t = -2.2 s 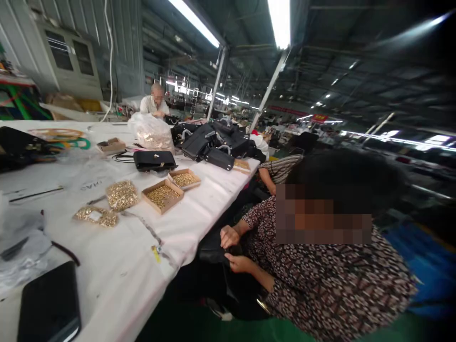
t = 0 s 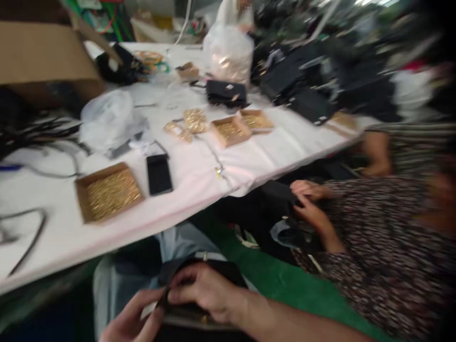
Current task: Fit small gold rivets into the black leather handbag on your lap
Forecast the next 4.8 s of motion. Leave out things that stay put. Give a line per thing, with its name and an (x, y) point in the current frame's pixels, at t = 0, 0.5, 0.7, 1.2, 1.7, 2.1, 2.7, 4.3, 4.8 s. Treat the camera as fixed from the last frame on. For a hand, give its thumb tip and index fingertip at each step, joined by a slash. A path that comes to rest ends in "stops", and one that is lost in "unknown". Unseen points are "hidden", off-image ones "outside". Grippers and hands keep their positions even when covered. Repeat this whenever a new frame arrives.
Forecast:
black leather handbag: (203, 309) outside (194, 336) (194, 337) (192, 335) (193, 334) (186, 333) (183, 322) (205, 266)
right hand: (164, 303)/(167, 295) (181, 296)/(176, 291) (183, 296)/(177, 290) (178, 304)/(175, 289) (174, 304)/(174, 294) (174, 304)/(177, 294) (172, 307)/(163, 295) (171, 284)/(157, 285) (160, 282)/(169, 282)

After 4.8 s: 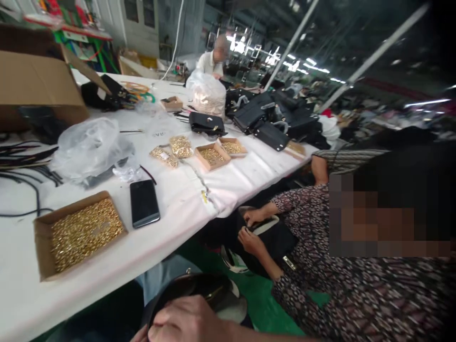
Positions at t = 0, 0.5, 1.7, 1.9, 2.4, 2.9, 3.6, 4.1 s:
black leather handbag: (199, 309) outside outside outside outside outside outside outside
right hand: outside outside/(147, 341) (157, 314)/(141, 318) (155, 313)/(139, 316) (150, 317)/(134, 322) (150, 318)/(137, 323) (151, 320)/(134, 332) (153, 321)/(134, 329)

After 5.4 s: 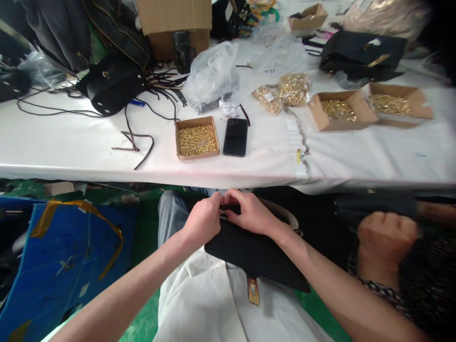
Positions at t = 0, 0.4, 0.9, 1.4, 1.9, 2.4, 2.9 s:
left hand: (216, 212)/(222, 209) (216, 214)/(223, 210) (215, 218)/(222, 212) (216, 216)/(222, 211) (213, 221)/(219, 215) (215, 220)/(220, 214) (216, 218)/(220, 212)

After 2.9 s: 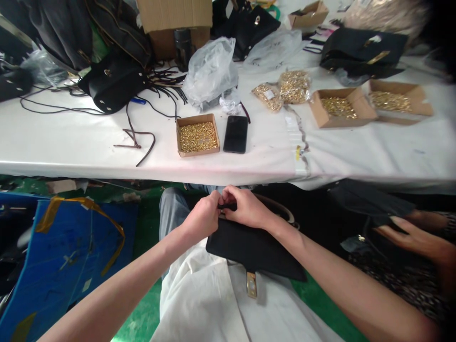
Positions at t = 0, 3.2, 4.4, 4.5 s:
black leather handbag: (254, 241) (250, 266) (247, 263) (247, 263)
right hand: (228, 211)/(225, 203) (229, 231)/(232, 221) (214, 233)/(213, 232) (215, 234)/(214, 232)

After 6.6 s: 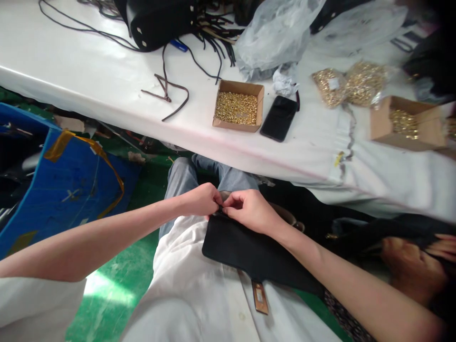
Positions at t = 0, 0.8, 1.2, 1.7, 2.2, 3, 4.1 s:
right hand: (225, 211)/(225, 210) (228, 208)/(225, 209) (228, 210)/(226, 210) (228, 208)/(223, 206) (228, 206)/(222, 206) (230, 213)/(229, 212) (236, 213)/(232, 214)

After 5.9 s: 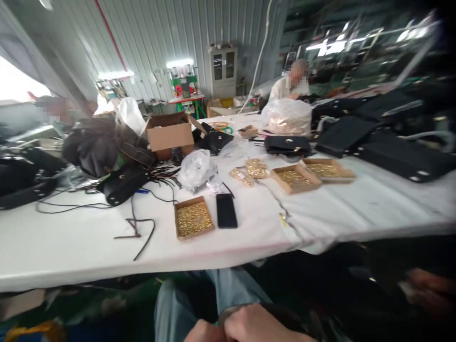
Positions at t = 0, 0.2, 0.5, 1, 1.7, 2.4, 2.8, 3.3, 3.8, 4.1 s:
black leather handbag: (249, 323) (230, 332) (262, 327) (252, 340) outside outside outside outside outside outside
right hand: outside outside (214, 227)/(213, 231) (204, 224)/(203, 220) (198, 244)/(197, 247) outside outside outside outside outside

